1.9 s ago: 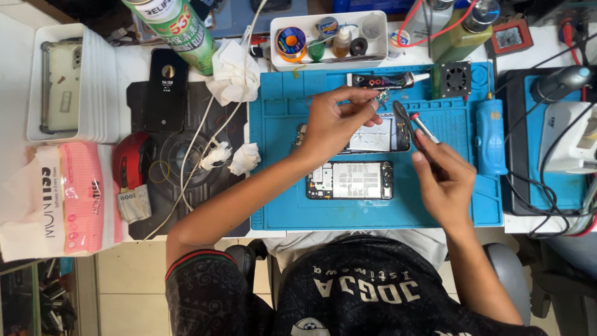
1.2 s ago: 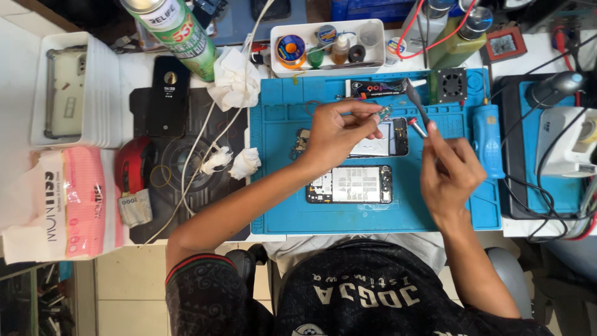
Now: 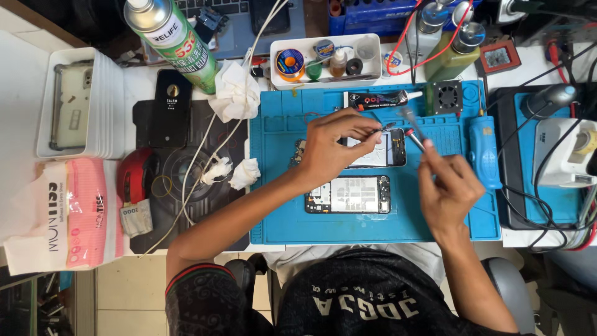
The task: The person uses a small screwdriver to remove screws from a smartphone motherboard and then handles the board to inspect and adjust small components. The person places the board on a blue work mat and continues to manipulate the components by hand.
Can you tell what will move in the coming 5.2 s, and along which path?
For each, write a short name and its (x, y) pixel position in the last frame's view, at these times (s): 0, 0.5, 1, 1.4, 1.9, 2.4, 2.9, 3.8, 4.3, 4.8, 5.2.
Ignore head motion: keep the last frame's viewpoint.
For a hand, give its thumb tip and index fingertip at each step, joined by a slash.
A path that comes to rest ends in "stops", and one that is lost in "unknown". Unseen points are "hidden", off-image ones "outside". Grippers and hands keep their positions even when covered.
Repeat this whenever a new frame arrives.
black toothbrush: (424, 141) (425, 143) (416, 149) (408, 149) (407, 153) (406, 154) (413, 149) (437, 137) (424, 111) (414, 118) (424, 107)
left hand: (378, 138)/(378, 126) (375, 142)/(377, 131) (374, 148)/(378, 134) (374, 148)/(377, 133) (374, 150)/(377, 136) (375, 150)/(378, 137) (375, 150)/(379, 136) (374, 147)/(382, 135) (377, 153)/(386, 143) (383, 141)/(385, 131) (382, 137)/(378, 130)
right hand: (424, 160)/(429, 145) (421, 162)/(425, 147) (412, 163)/(415, 152) (406, 163)/(410, 151) (410, 164)/(414, 153) (408, 164)/(412, 153) (410, 163)/(415, 151) (428, 152)/(439, 135) (405, 134)/(404, 134) (398, 141)/(399, 144) (404, 132)/(406, 141)

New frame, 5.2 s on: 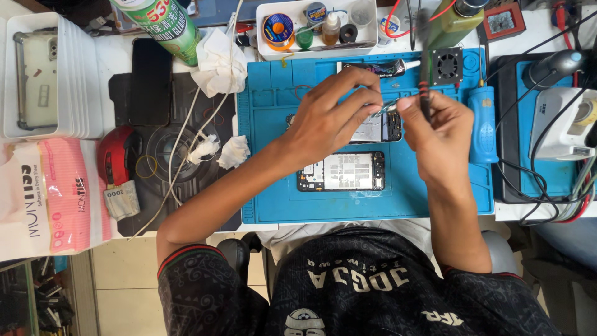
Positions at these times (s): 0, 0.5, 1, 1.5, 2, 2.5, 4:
small green circuit board: (388, 107) (400, 101) (390, 98) (383, 84) (375, 82) (374, 80) (377, 96)
black toothbrush: (424, 75) (449, 67) (441, 67) (432, 83) (403, 110) (423, 108) (411, 120)
left hand: (378, 109)/(373, 101) (306, 67)/(305, 58) (375, 100)/(384, 83) (372, 94)/(378, 69) (371, 96)/(374, 73) (367, 94)/(371, 74) (373, 107)/(376, 93)
right hand: (402, 103)/(404, 113) (421, 98)/(420, 106) (410, 97)/(410, 101) (427, 111)/(435, 84) (408, 132)/(414, 113) (415, 133)/(422, 113) (405, 136)/(413, 123)

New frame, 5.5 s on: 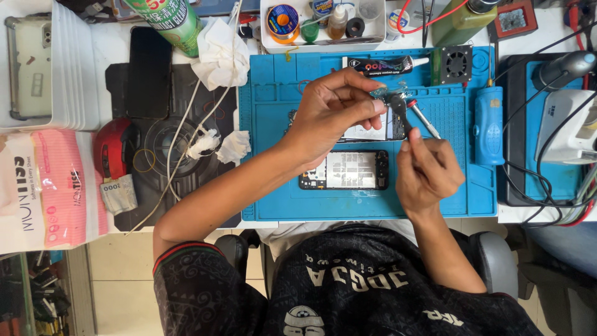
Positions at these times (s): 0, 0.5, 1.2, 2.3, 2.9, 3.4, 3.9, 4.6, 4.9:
black toothbrush: (409, 131) (421, 131) (412, 112) (411, 113) (422, 108) (415, 116) (424, 114) (423, 122) (414, 111)
left hand: (378, 106)/(381, 93) (377, 103)/(379, 86) (376, 104)/(379, 89) (367, 93)/(380, 75) (374, 103)/(383, 61) (373, 105)/(382, 48) (376, 103)/(353, 21) stops
right hand: (408, 137)/(417, 126) (417, 138)/(426, 127) (409, 125)/(416, 114) (418, 123)/(425, 111) (419, 123)/(424, 113) (416, 124)/(423, 113) (424, 121)/(431, 111) stops

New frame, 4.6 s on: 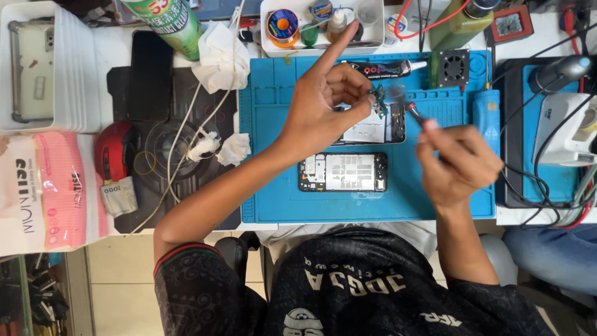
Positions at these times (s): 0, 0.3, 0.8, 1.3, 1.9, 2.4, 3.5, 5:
small green circuit board: (380, 100) (378, 99) (382, 96) (377, 95) (378, 104) (371, 87) (375, 89) (310, 96)
black toothbrush: (423, 121) (414, 111) (420, 105) (414, 109) (409, 115) (411, 103) (423, 110) (469, 107)
left hand: (372, 101)/(353, 21) (372, 100)/(353, 21) (376, 100)/(362, 28) (373, 99)/(360, 28) (372, 102)/(362, 25) (367, 94)/(355, 23) (367, 96)/(365, 37) (308, 106)/(303, 90)
right hand: (424, 122)/(431, 113) (421, 121)/(428, 112) (426, 120)/(432, 109) (419, 124)/(425, 113) (411, 122)/(417, 114) (413, 120)/(420, 109) (419, 115)/(428, 103) (451, 112)/(461, 97)

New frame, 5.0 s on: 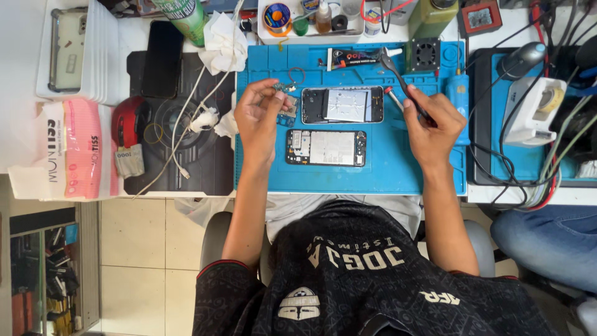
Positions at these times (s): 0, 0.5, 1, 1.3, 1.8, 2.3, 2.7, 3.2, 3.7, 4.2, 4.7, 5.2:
small green circuit board: (285, 87) (302, 93) (351, 119) (355, 122) (358, 120) (362, 113) (365, 112) (375, 138) (376, 141) (384, 139) stops
black toothbrush: (407, 90) (403, 98) (411, 104) (398, 97) (398, 97) (398, 97) (398, 97) (398, 97) (398, 97) (398, 97) hidden hidden
blue smartphone motherboard: (287, 110) (287, 110) (287, 110) (287, 110) (287, 110) (287, 110) (287, 110) (287, 110) (292, 109) (293, 102) (347, 104) (349, 100)
left hand: (283, 95)/(278, 82) (302, 104)/(295, 92) (345, 128)/(346, 113) (357, 128)/(362, 113) (354, 126)/(356, 109) (357, 125)/(356, 102) (351, 121)/(341, 83) (295, 140)/(278, 87) (294, 135)/(275, 85) (293, 133)/(279, 77) (342, 133)/(354, 77) (344, 128)/(356, 83)
right hand: (406, 100)/(413, 87) (407, 111)/(408, 97) (420, 127)/(416, 106) (391, 130)/(393, 111) (371, 129)/(371, 115) (374, 119)/(377, 106) (377, 118)/(380, 106) (387, 145)/(386, 133) (386, 148)/(385, 136) (396, 145)/(395, 134) (372, 131)/(368, 92) (366, 126)/(361, 97)

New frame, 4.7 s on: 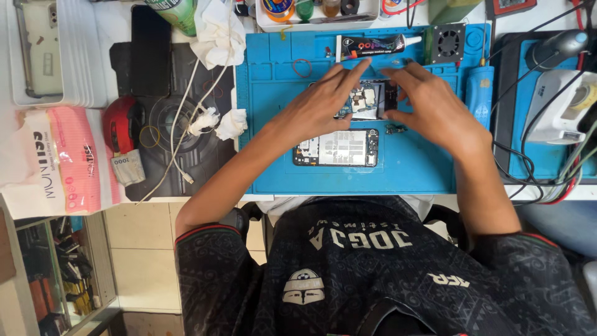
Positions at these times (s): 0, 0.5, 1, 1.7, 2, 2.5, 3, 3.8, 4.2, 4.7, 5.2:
blue smartphone motherboard: (360, 100) (363, 93) (362, 92) (373, 82) (369, 82) (372, 74) (375, 68) (370, 76) (367, 79) (366, 80) (369, 72)
left hand: (350, 120)/(366, 56) (353, 114)/(369, 63) (355, 114)/(354, 103) (352, 109)/(348, 101) (358, 107)/(360, 89) (357, 97)/(356, 88) (351, 84)/(351, 73) (342, 75)/(342, 67) (335, 68)/(339, 63) (336, 68)/(340, 70) (340, 73)/(345, 75)
right hand: (385, 119)/(382, 75) (378, 113)/(373, 79) (379, 111)/(373, 77) (387, 98)/(386, 63) (380, 101)/(381, 66) (381, 97)/(385, 58) (386, 87)/(392, 48) (382, 97)/(384, 57) (381, 100)/(381, 59) (380, 101)/(379, 61) (382, 95)/(385, 54)

